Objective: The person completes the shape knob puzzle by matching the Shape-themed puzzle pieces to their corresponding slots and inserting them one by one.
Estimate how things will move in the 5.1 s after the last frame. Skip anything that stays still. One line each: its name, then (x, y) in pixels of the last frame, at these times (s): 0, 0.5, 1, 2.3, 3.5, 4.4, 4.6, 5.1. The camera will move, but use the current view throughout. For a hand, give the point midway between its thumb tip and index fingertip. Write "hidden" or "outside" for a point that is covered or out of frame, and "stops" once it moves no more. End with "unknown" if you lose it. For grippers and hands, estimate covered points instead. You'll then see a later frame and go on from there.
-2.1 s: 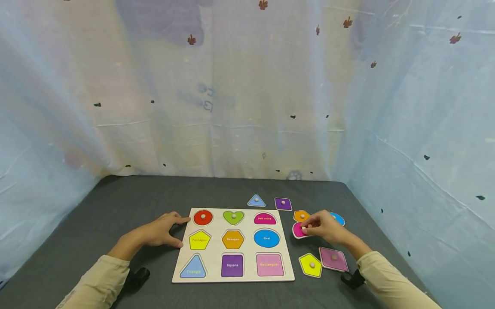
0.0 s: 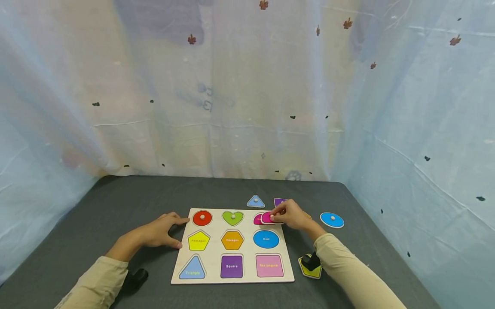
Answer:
right hand: (268, 218) (262, 217) (260, 218) (263, 217) (272, 227) (284, 236) (287, 239) (293, 244)

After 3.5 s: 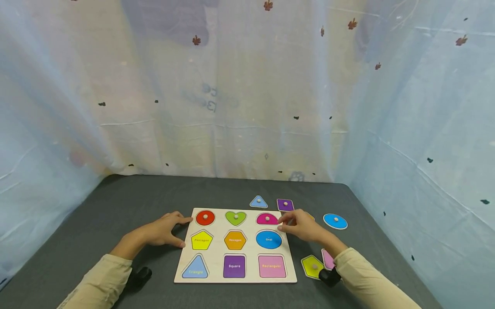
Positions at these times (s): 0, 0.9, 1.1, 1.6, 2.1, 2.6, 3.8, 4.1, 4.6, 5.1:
yellow pentagon puzzle piece: (312, 267) (312, 267) (312, 267) (312, 267) (312, 267) (313, 266) (307, 257) (299, 253) (284, 250) (270, 248)
right hand: (275, 228) (286, 237) (289, 240) (296, 245) (303, 256) (311, 267) (305, 260) (296, 256) (281, 254) (267, 251)

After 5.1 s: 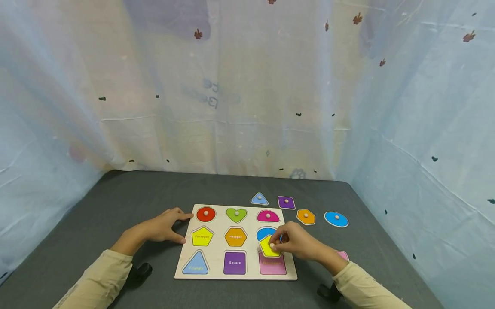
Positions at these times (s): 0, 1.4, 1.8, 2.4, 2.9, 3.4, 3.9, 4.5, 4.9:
yellow pentagon puzzle piece: (271, 246) (234, 234) (222, 234) (207, 234) (202, 236) stops
right hand: (268, 249) (230, 237) (218, 237) (204, 235) (198, 237) (197, 239) (196, 236) (215, 223) (241, 216)

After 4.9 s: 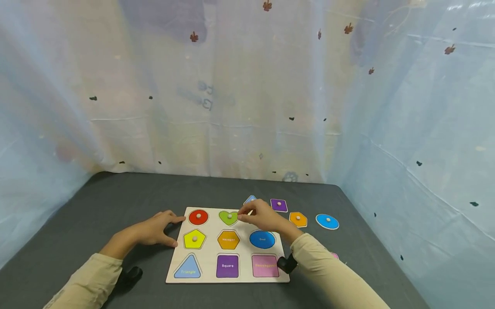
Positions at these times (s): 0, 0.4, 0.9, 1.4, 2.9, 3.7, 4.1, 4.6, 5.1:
orange hexagon puzzle piece: (298, 220) (298, 220) (298, 220) (299, 220) (278, 214) (254, 222) (245, 227) (231, 236) (229, 239)
right hand: (235, 218) (267, 216) (291, 214) (295, 219) (274, 214) (250, 224) (241, 227) (228, 237) (225, 239)

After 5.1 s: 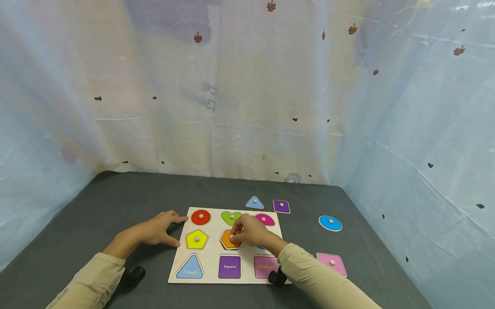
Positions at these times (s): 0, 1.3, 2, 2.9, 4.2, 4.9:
right hand: (227, 240) (227, 242) (235, 230) (280, 220) (312, 216) (330, 221)

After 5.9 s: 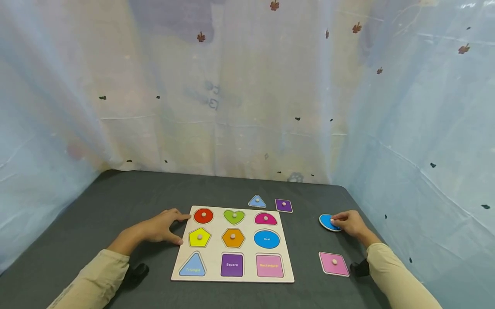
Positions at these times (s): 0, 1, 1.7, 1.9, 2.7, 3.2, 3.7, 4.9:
blue oval puzzle piece: (331, 222) (312, 222) (303, 224) (301, 223) (292, 226) (282, 232) (272, 237) (267, 238)
right hand: (331, 222) (311, 220) (301, 223) (299, 222) (290, 226) (280, 231) (270, 236) (264, 239)

